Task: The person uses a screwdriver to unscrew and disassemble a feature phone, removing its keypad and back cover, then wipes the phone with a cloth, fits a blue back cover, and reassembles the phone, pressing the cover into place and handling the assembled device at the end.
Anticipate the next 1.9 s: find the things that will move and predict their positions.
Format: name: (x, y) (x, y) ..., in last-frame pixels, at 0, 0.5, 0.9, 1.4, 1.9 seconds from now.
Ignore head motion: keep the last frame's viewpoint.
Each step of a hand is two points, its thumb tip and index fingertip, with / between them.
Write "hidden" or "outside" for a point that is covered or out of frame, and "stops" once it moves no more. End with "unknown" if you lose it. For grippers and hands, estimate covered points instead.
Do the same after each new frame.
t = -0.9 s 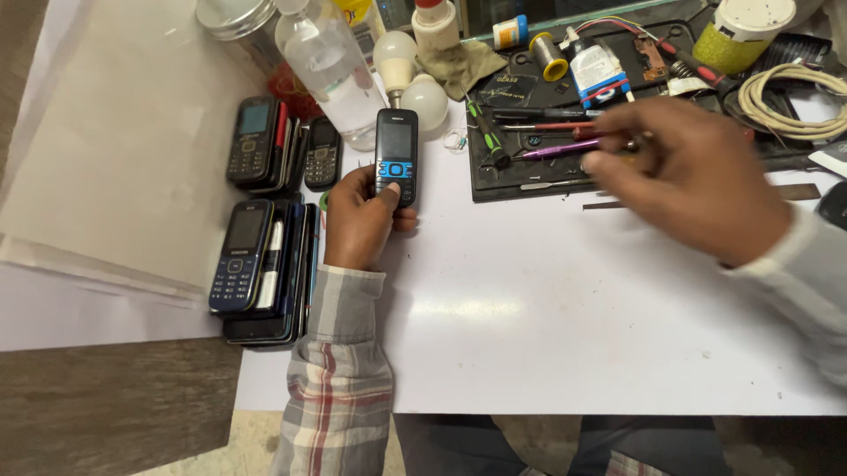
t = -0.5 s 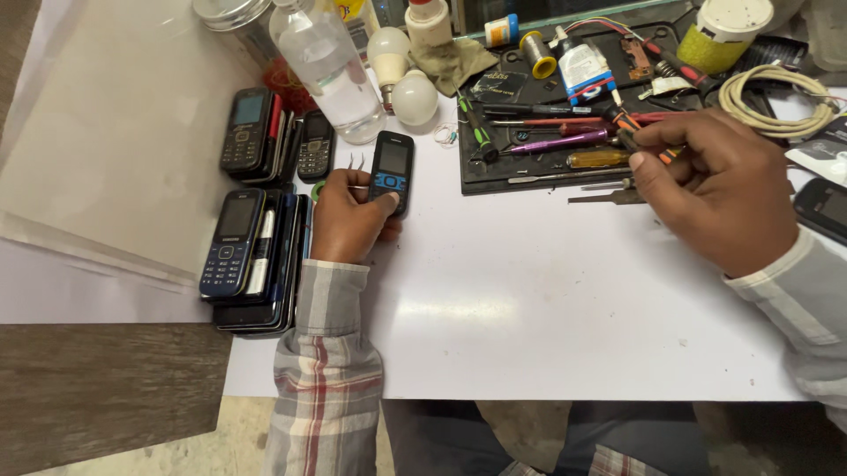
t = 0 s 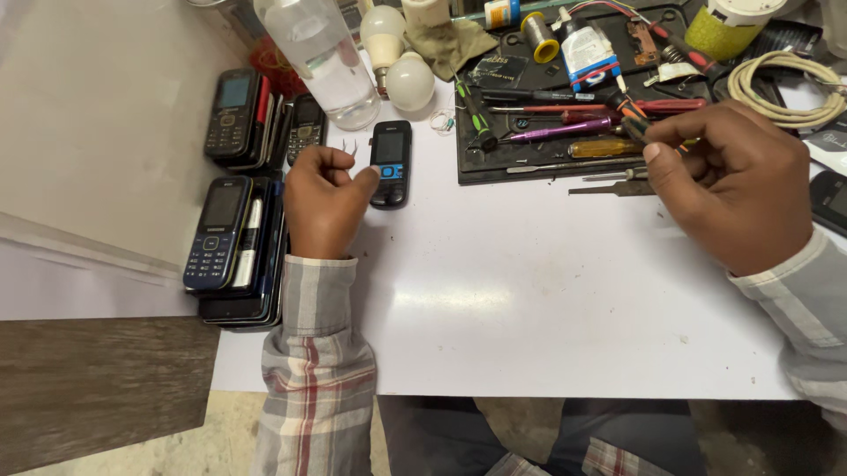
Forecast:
left hand: (374, 173)/(348, 165) (367, 176)/(344, 160) (372, 180)/(348, 161) (374, 179)/(350, 160) (410, 178)/(358, 169)

